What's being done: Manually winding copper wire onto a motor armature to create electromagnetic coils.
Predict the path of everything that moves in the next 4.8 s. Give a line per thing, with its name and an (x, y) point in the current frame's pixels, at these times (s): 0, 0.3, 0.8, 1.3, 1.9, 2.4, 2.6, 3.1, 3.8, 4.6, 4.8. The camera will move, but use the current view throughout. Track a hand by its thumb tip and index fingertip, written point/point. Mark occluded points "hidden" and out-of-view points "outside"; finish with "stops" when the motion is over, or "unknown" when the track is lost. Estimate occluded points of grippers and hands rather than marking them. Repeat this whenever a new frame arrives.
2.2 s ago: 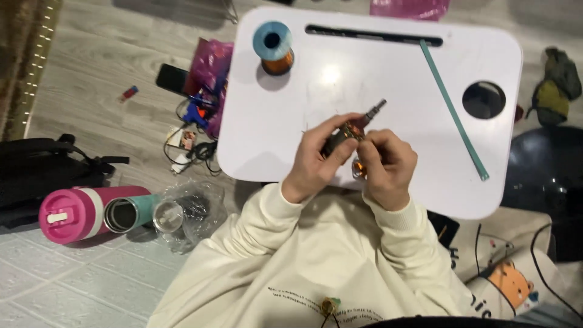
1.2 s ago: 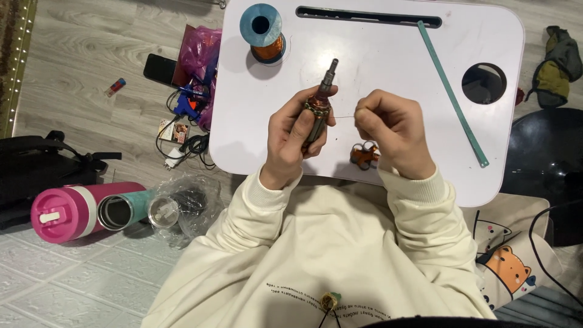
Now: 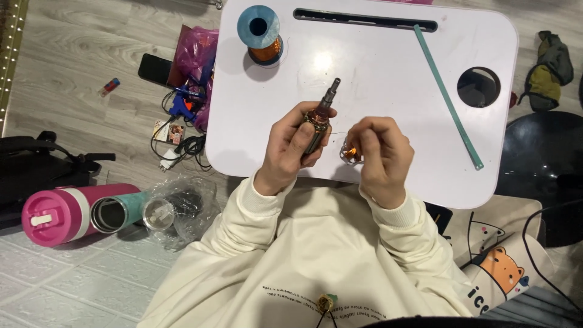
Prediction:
motor armature with copper windings: (316, 121) (319, 121) (327, 125) (335, 123) (328, 128) stops
left hand: (309, 124)/(332, 113) (314, 125)/(333, 112) (318, 129)/(338, 116) (320, 127)/(343, 97) (329, 142)/(341, 117) (319, 128)/(342, 117) (316, 124)/(341, 113) (308, 117)/(337, 107) (314, 119)/(340, 109) (326, 130)/(341, 107) (332, 136)/(340, 108)
right hand: (366, 129)/(352, 134) (336, 135)/(337, 123) (338, 133)/(341, 137) (346, 129)/(347, 133) (338, 135)/(341, 139) (338, 133)/(342, 138) (338, 133)/(342, 138) (332, 133)/(335, 139) (336, 135)/(340, 142) (338, 130)/(342, 136) (338, 131)/(341, 136)

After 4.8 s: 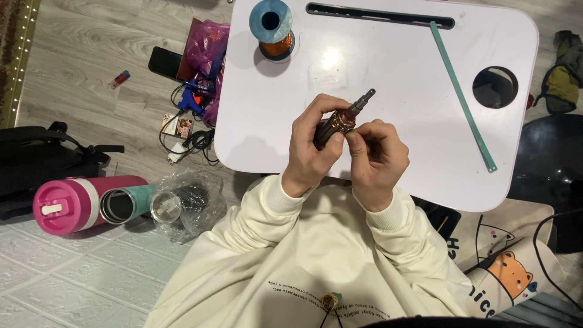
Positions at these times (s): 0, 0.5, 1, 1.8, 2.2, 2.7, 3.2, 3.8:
left hand: (343, 134)/(353, 106) (333, 128)/(353, 109) (336, 127)/(352, 102) (339, 139)/(353, 119) (342, 138)/(360, 121) (340, 123)/(365, 102) (341, 121)/(354, 98) (341, 128)/(358, 109)
right hand: (349, 129)/(353, 135) (350, 129)/(354, 135) (357, 131)/(357, 138) (355, 131)/(356, 137) (357, 129)/(359, 135) (363, 126)/(362, 129) (354, 124)/(357, 128) (360, 128)/(360, 133)

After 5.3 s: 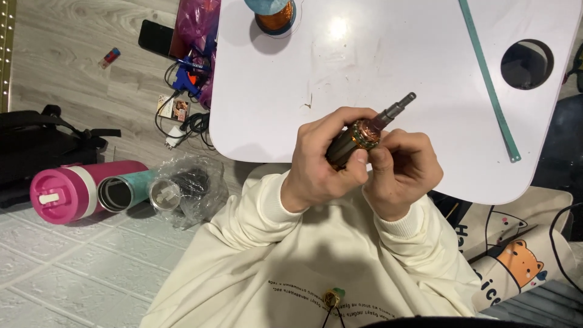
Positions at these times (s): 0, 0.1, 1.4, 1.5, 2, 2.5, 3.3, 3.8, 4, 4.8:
motor armature with copper windings: (361, 136) (359, 135) (359, 158) (361, 157) (363, 151) (361, 139) (360, 127) (359, 128) (360, 127) (358, 121)
left hand: (368, 154)/(378, 118) (365, 154)/(376, 118) (365, 174)/(377, 139) (366, 173)/(378, 137) (358, 169)/(379, 132) (358, 156)/(378, 125) (345, 137)/(377, 103) (347, 134)/(378, 111) (348, 131)/(377, 111) (343, 118)/(369, 97)
right hand: (377, 144)/(380, 150) (377, 143)/(381, 149) (379, 174)/(390, 166) (378, 175)/(390, 163) (382, 170)/(390, 159) (376, 152)/(386, 156) (375, 133)/(375, 139) (376, 137)/(378, 140) (373, 136)/(375, 140) (368, 125)/(370, 137)

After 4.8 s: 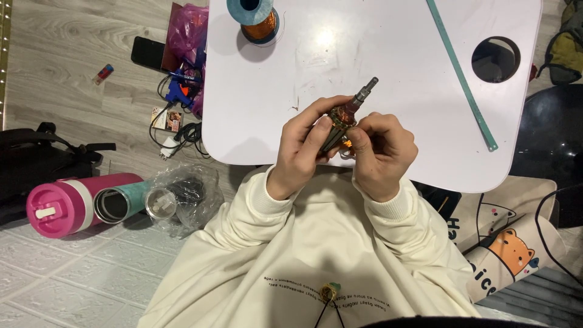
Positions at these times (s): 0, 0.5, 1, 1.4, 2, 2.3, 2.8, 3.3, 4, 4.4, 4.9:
left hand: (326, 118)/(350, 97) (332, 133)/(348, 108) (336, 132)/(351, 100) (328, 132)/(347, 108) (334, 118)/(357, 96) (332, 129)/(354, 104) (332, 131)/(352, 110) (339, 131)/(355, 103) (345, 132)/(359, 96) (333, 122)/(349, 87) (333, 127)/(349, 93)

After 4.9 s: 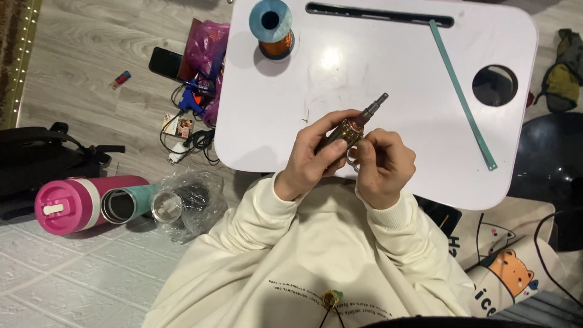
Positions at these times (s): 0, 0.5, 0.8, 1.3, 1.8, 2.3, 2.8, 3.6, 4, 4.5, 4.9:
left hand: (343, 141)/(359, 111) (347, 134)/(363, 109) (350, 141)/(362, 116) (338, 129)/(353, 120) (336, 129)/(342, 126) (355, 144)/(350, 118) (346, 133)/(359, 117) (346, 138)/(363, 117) (346, 150)/(362, 128) stops
right hand: (362, 136)/(359, 148) (361, 137)/(359, 147) (364, 139)/(362, 150) (365, 143)/(364, 153) (365, 141)/(364, 152) (364, 137)/(363, 148) (363, 138)/(361, 149) (368, 142)/(363, 152) (363, 148)/(360, 156) stops

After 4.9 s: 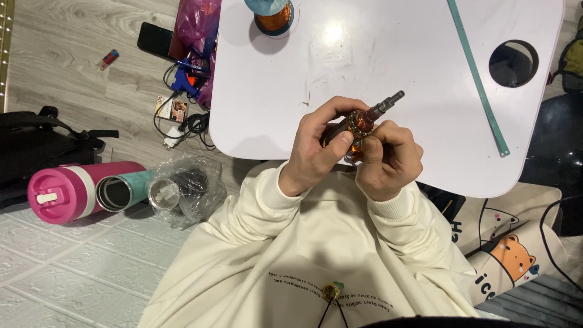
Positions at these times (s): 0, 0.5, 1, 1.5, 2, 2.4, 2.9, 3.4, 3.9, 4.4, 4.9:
left hand: (349, 139)/(368, 113) (358, 137)/(372, 109) (351, 132)/(374, 107) (355, 137)/(374, 109) (344, 115)/(366, 96) (339, 109)/(366, 97) (348, 117)/(369, 96) (349, 118)/(369, 96) (351, 124)/(370, 100) (356, 123)/(369, 97) (360, 129)/(368, 101)
right hand: (370, 133)/(367, 143) (369, 131)/(366, 142) (376, 131)/(374, 140) (372, 134)/(371, 141) (364, 124)/(362, 136) (364, 122)/(361, 133) (370, 121)/(367, 132) (369, 126)/(367, 137) stops

